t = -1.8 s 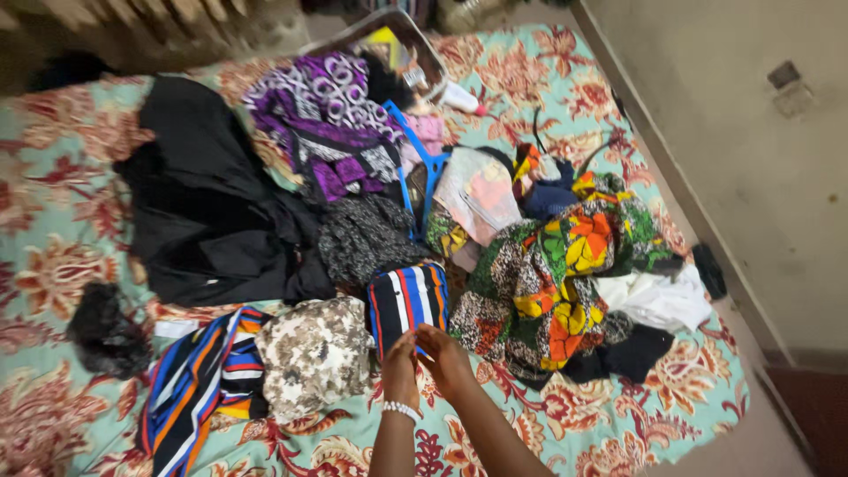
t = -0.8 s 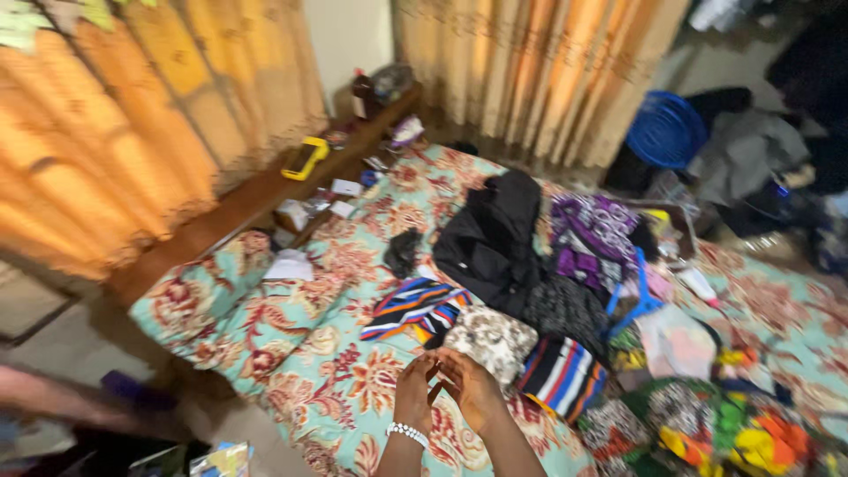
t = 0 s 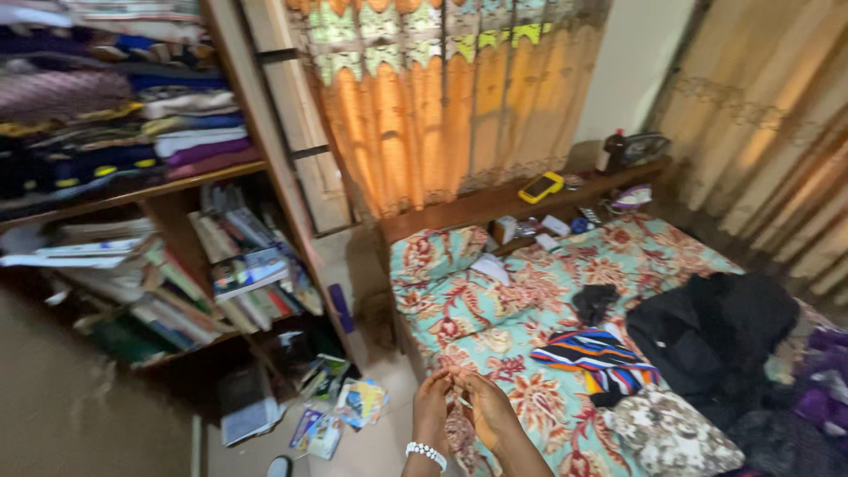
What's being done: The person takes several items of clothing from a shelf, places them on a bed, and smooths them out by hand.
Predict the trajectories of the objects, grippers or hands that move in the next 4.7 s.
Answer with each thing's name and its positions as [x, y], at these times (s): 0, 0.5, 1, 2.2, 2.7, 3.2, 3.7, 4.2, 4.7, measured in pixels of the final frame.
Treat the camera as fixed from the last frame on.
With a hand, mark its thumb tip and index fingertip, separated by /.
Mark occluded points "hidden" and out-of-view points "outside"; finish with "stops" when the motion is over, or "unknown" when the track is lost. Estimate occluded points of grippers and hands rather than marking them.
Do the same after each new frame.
left hand: [445, 379]/[450, 371] [339, 418]/[345, 406] [294, 416]/[302, 404] [275, 307]/[284, 303] [268, 286]/[277, 281] [241, 240]/[250, 236] [206, 199]/[217, 194] [146, 95]/[155, 85] outside
right hand: [467, 375]/[453, 370] [360, 410]/[349, 405] [309, 407]/[296, 404] [291, 291]/[278, 296] [280, 271]/[268, 274] [252, 225]/[241, 228] [213, 183]/[202, 184] [156, 85]/[149, 78] outside

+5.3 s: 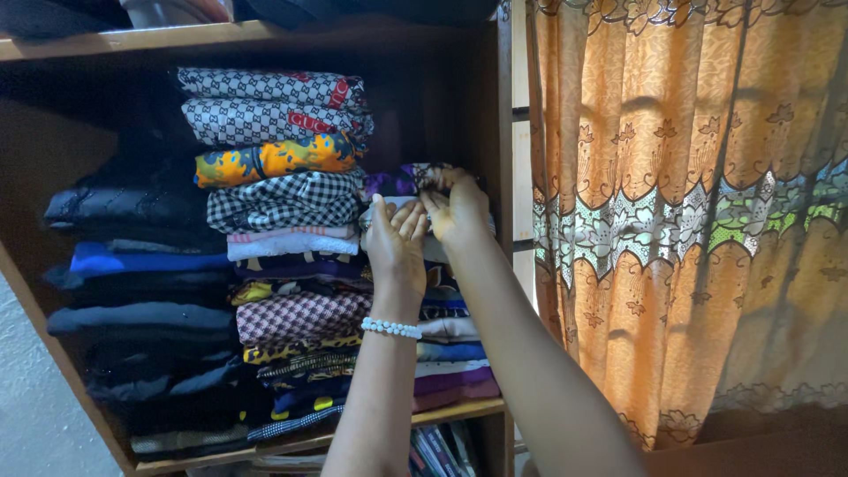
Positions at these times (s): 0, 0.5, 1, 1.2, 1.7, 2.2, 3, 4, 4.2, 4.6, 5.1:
folded purple, orange and black patterned garment: [419, 179] [419, 175] [433, 183] [437, 201] [435, 244] [435, 318] outside outside outside outside outside
left hand: [374, 202]/[393, 206] [367, 197]/[392, 202] [351, 198]/[386, 203] [358, 199]/[386, 183] [364, 228]/[387, 217] [365, 307]/[392, 297] [419, 472]/[445, 458] outside outside outside outside
right hand: [448, 170]/[448, 171] [447, 168]/[438, 168] [480, 190]/[472, 176] [496, 228]/[490, 217] [538, 252]/[520, 247] [515, 290]/[482, 297] [521, 452]/[514, 442] outside outside outside outside

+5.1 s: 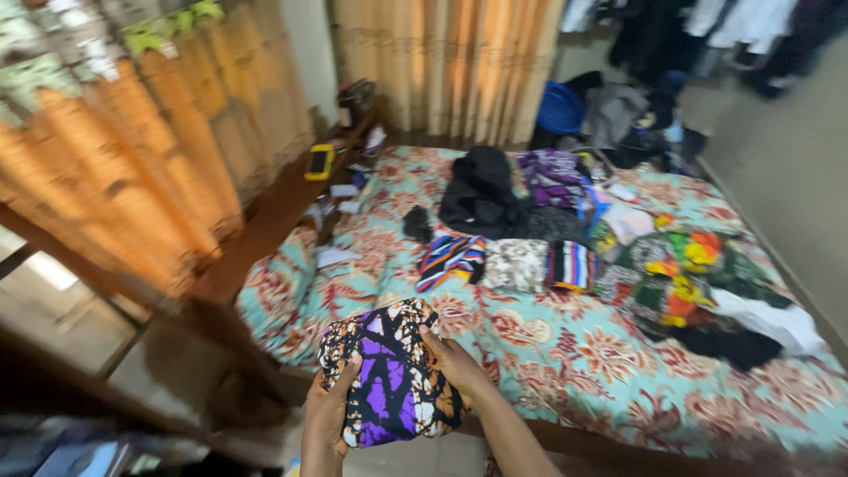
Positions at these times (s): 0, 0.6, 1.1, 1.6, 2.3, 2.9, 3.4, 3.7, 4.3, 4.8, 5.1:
folded purple, orange and black patterned garment: [390, 374] [556, 340] [664, 336] [753, 354] [771, 308] [714, 270] [707, 257] [712, 261] [712, 262] [707, 240] [697, 240]
left hand: [357, 361]/[356, 354] [534, 315]/[526, 311] [650, 305]/[639, 302] [733, 321]/[721, 321] [761, 278]/[749, 282] [703, 240]/[696, 245] [697, 229]/[686, 237] [703, 235]/[687, 243] [702, 238]/[685, 245] [705, 216]/[663, 230] [688, 235]/[655, 225]
right hand: [424, 328]/[411, 347] [605, 306]/[577, 323] [718, 310]/[690, 326] [821, 338]/[776, 352] [838, 298]/[800, 313] [756, 257]/[736, 277] [750, 242]/[725, 258] [754, 247]/[732, 261] [749, 248]/[736, 262] [744, 233]/[732, 243] [725, 239]/[739, 232]

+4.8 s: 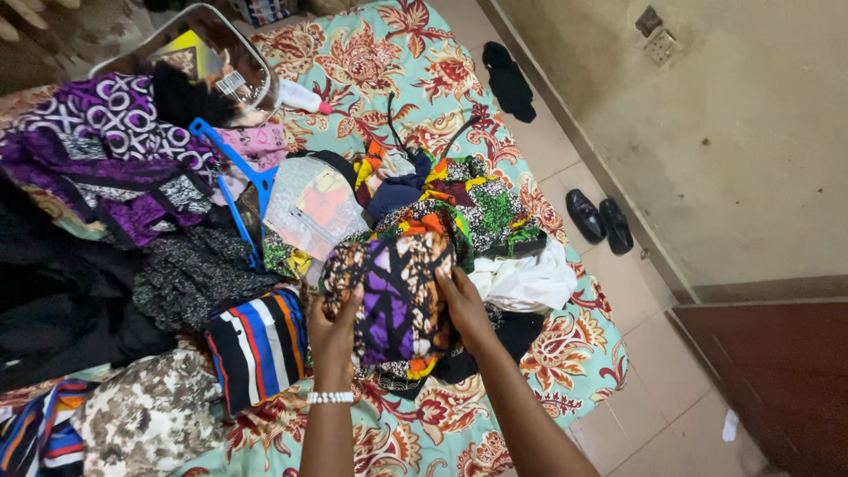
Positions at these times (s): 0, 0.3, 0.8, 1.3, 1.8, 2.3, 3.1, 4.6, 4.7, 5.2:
folded purple, orange and black patterned garment: [392, 297] [390, 265] [386, 255] [390, 263] [396, 278] [396, 278] [396, 278] hidden hidden hidden
left hand: [363, 291]/[323, 296] [370, 274]/[314, 266] [393, 274]/[377, 235] [396, 282]/[379, 244] [408, 302]/[379, 278] [393, 365]/[397, 346] outside outside outside outside
right hand: [440, 274]/[433, 275] [424, 262]/[445, 231] [392, 258]/[410, 220] [406, 277]/[418, 241] [409, 300]/[419, 273] [405, 364]/[395, 349] outside outside outside outside

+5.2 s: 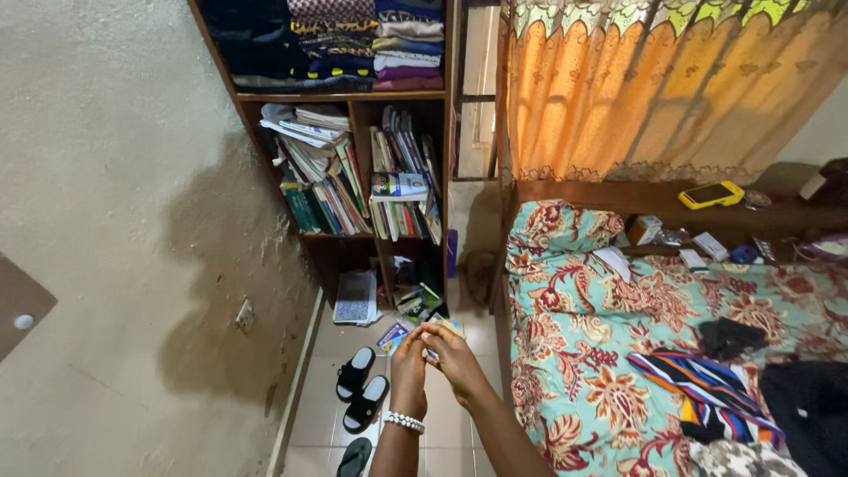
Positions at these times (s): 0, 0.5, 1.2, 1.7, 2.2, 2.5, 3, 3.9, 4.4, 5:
left hand: [422, 337]/[429, 328] [417, 307]/[423, 299] [378, 231]/[385, 226] [378, 217]/[383, 212] [383, 213]/[390, 211] [387, 192]/[393, 189] [403, 141]/[408, 140] [392, 0]/outside outside outside
right hand: [428, 335]/[419, 329] [423, 304]/[414, 300] [384, 228]/[378, 226] [378, 208]/[373, 206] [383, 205]/[381, 204] [388, 183]/[384, 181] [405, 134]/[401, 134] outside outside outside

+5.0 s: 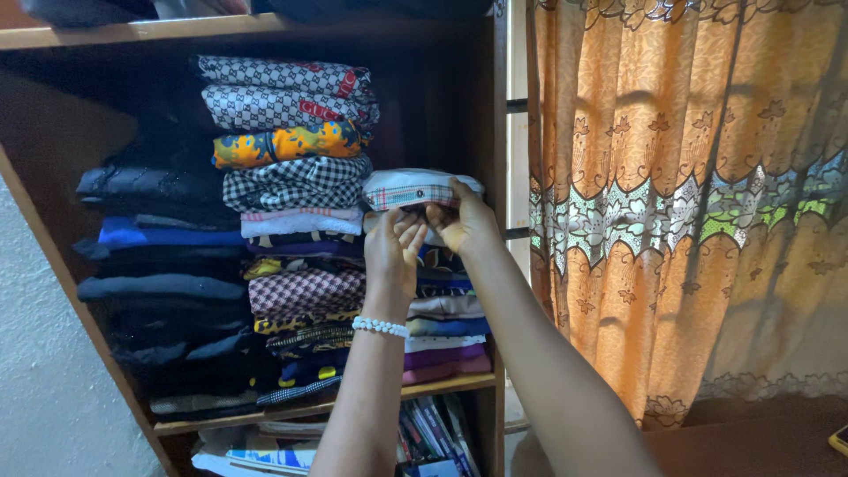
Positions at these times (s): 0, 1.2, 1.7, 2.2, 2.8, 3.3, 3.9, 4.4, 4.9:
folded white shirt with plaid trim: [421, 189] [428, 219] [442, 227] [432, 236] [429, 289] [439, 346] [480, 451] outside outside
left hand: [393, 207]/[407, 205] [406, 217]/[402, 203] [411, 239]/[416, 216] [427, 248]/[424, 230] [406, 274]/[399, 249] [392, 318]/[382, 310] [428, 450]/[439, 443] outside/[462, 475] outside
right hand: [452, 178]/[449, 185] [498, 212]/[484, 216] [501, 212]/[479, 213] [471, 242]/[484, 194] [498, 253]/[463, 258] [467, 332]/[455, 321] [501, 426]/[493, 426] [532, 459]/[514, 455] outside

